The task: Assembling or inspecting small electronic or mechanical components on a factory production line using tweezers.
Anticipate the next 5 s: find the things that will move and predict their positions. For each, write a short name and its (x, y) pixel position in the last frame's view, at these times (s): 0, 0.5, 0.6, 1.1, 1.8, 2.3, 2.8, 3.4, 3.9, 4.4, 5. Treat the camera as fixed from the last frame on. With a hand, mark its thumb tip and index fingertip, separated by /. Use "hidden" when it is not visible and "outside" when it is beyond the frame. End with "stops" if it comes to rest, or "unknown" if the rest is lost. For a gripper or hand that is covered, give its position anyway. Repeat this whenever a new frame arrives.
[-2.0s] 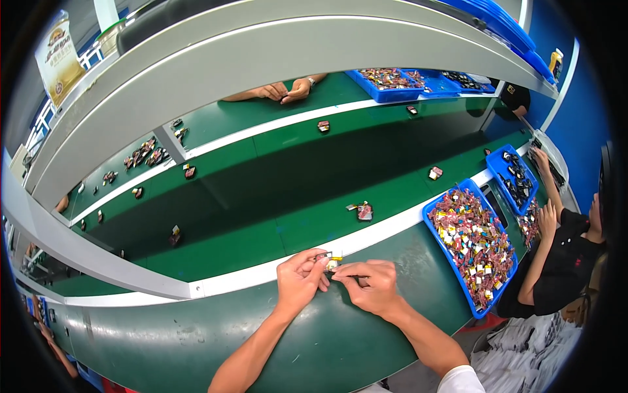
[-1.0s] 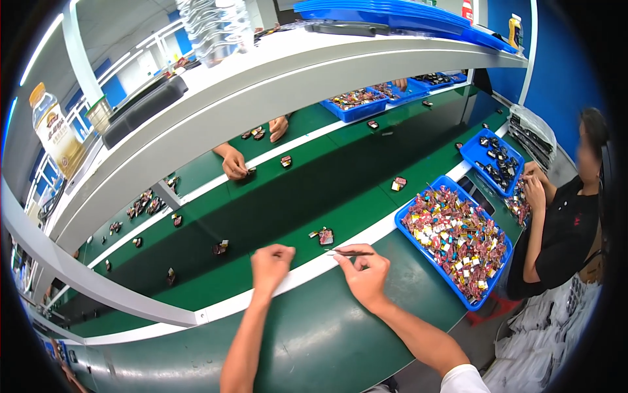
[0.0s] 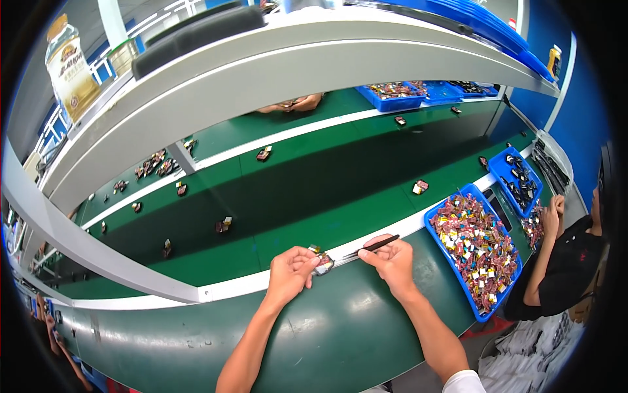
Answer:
black tweezers: (373, 247) (369, 257) (369, 258) (368, 257) (366, 259) (367, 257) (367, 258) (370, 256) (368, 263) (363, 266) (361, 267)
left hand: (318, 258)/(316, 259) (322, 260)/(326, 257) (322, 260)/(326, 257) (324, 261)/(326, 257) (325, 262)/(327, 258) (327, 264)/(329, 261) (326, 264)/(329, 260) (326, 266)/(330, 254) (322, 264)/(329, 254) (323, 264)/(333, 256) (324, 265)/(334, 259)
right hand: (361, 254)/(366, 246) (356, 263)/(362, 257) (356, 264)/(362, 258) (355, 263)/(361, 257) (353, 266)/(358, 259) (354, 265)/(358, 259) (355, 268)/(358, 261) (355, 263)/(358, 257) (351, 268)/(355, 264) (347, 272)/(351, 269) (345, 272)/(350, 269)

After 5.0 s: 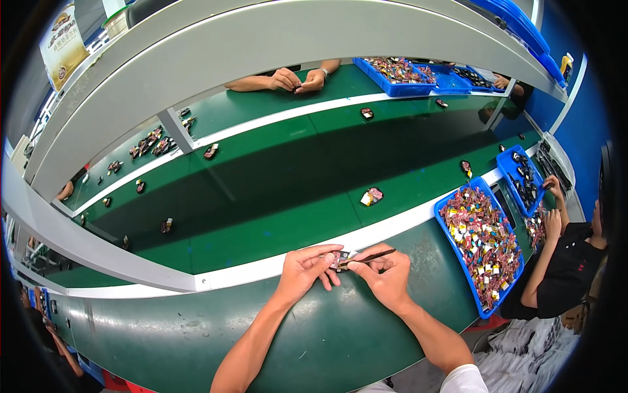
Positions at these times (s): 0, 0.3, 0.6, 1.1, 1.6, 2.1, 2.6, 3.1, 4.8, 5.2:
black tweezers: (370, 257) (371, 257) (371, 258) (368, 261) (369, 258) (365, 266) (362, 277) (357, 280) (373, 248) (371, 251)
small black electronic module: (339, 260) (341, 260) (342, 260) (340, 260) (335, 259) (336, 259) (340, 259) (344, 263) (222, 229) (222, 229)
small black electronic module: (372, 196) (372, 196) (372, 196) (372, 196) (372, 196) (372, 196) (372, 196) (372, 196) (325, 257) (338, 260)
left hand: (331, 254)/(341, 248) (332, 255)/(341, 247) (331, 254)/(340, 248) (329, 255)/(339, 250) (325, 251)/(334, 248) (328, 251)/(336, 245) (332, 255)/(338, 244) (334, 259)/(337, 249) (313, 241)/(313, 238) (330, 250)/(328, 247)
right hand: (353, 262)/(359, 259) (352, 262)/(357, 256) (352, 262)/(356, 256) (350, 265)/(355, 260) (353, 263)/(359, 257) (349, 268)/(353, 263) (351, 272)/(350, 273) (347, 274)/(346, 275) (360, 253)/(366, 246) (355, 257)/(361, 250)

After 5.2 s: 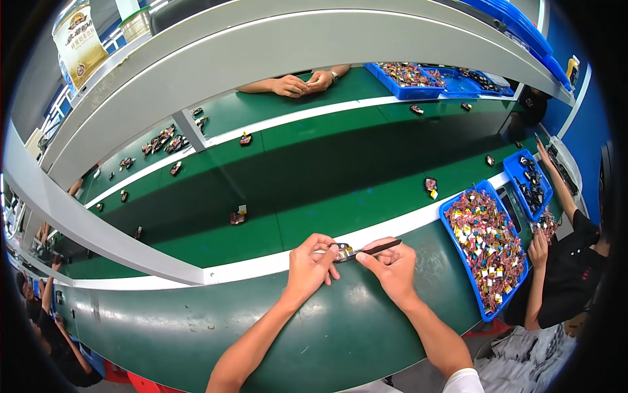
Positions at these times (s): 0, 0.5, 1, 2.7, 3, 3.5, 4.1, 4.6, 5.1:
black tweezers: (376, 250) (375, 250) (379, 249) (375, 255) (376, 254) (373, 260) (369, 263) (370, 267) (367, 270)
right hand: (360, 255)/(367, 249) (361, 254)/(367, 248) (362, 254)/(368, 248) (359, 260)/(363, 257) (359, 260)/(365, 254) (357, 264)/(363, 261) (355, 266)/(361, 264) (356, 267)/(359, 265) (355, 267)/(355, 268)

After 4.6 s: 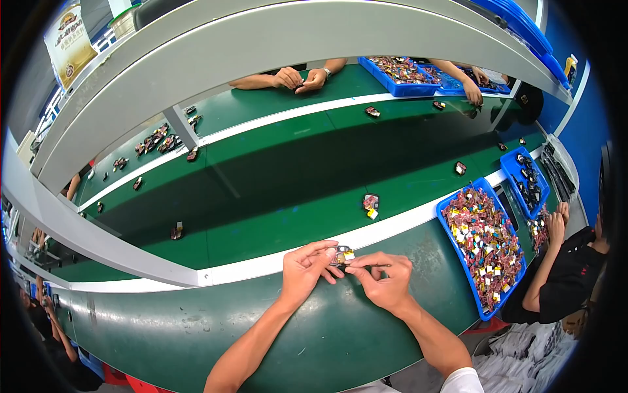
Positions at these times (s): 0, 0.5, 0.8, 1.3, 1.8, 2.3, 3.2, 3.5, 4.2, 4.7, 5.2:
black tweezers: (367, 266) (364, 270) (360, 270) (374, 247) (372, 249) (372, 246) (370, 253) (369, 254) (368, 259) (369, 254) (368, 254)
small black electronic module: (341, 255) (340, 256) (338, 258) (282, 217) (242, 218) stops
small black electronic module: (370, 203) (370, 203) (370, 203) (370, 203) (352, 217) (338, 230) (314, 258) (314, 260) (319, 261) stops
left hand: (332, 251)/(337, 243) (338, 254)/(337, 245) (336, 254)/(335, 248) (279, 214)/(278, 211) (343, 206)/(342, 196) (334, 218)/(328, 215) (327, 246)/(327, 244) (328, 249)/(326, 245) (330, 251)/(329, 248) stops
right hand: (352, 266)/(356, 264) (351, 267)/(352, 267) (348, 268)/(350, 269) (360, 250)/(365, 248) (358, 251)/(364, 245) (362, 250)/(368, 250) (356, 260)/(361, 252) (356, 261)/(362, 253) (352, 263)/(359, 257) stops

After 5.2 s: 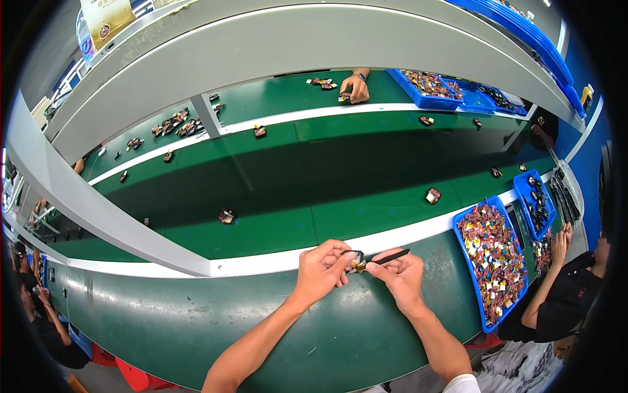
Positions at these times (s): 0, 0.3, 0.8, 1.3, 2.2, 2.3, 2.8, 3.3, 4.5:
black tweezers: (386, 258) (388, 258) (390, 257) (388, 260) (388, 260) (387, 261) (380, 266) (382, 271) (380, 271)
small black electronic module: (355, 261) (357, 260) (357, 258) (360, 255) (361, 255) (361, 255) (359, 255) (363, 256) (330, 226)
left hand: (352, 256)/(351, 251) (354, 256)/(353, 251) (352, 256)/(354, 248) (349, 255)/(354, 246) (348, 253)/(352, 245) (348, 253)/(352, 246) (345, 252)/(351, 246) (351, 261)/(354, 244) (313, 222)/(316, 216)

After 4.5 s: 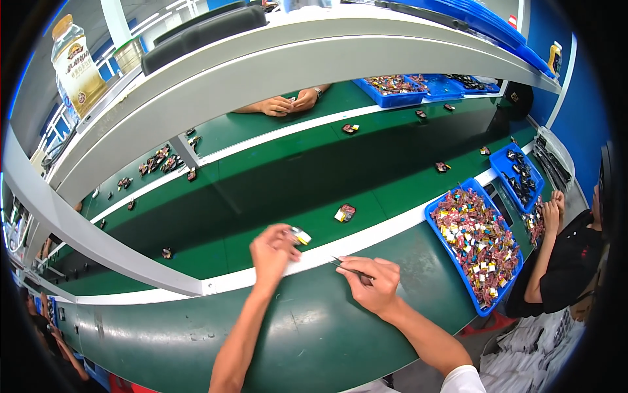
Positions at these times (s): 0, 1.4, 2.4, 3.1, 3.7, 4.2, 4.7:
black tweezers: (353, 271) (357, 257) (361, 256) (364, 256) (360, 264) stops
small black electronic module: (296, 236) (207, 232) stops
small black electronic module: (344, 212) (311, 247) (310, 253) stops
left hand: (289, 235)/(291, 229) (309, 244)/(312, 243) (325, 258)/(328, 251) (327, 258)/(333, 250) (325, 258)/(333, 251) (327, 261)/(332, 251) (322, 257)/(330, 248)
right hand: (344, 268)/(346, 267) (346, 262)/(350, 255) (349, 262)/(353, 256) (349, 263)/(353, 256) (344, 268)/(349, 264) stops

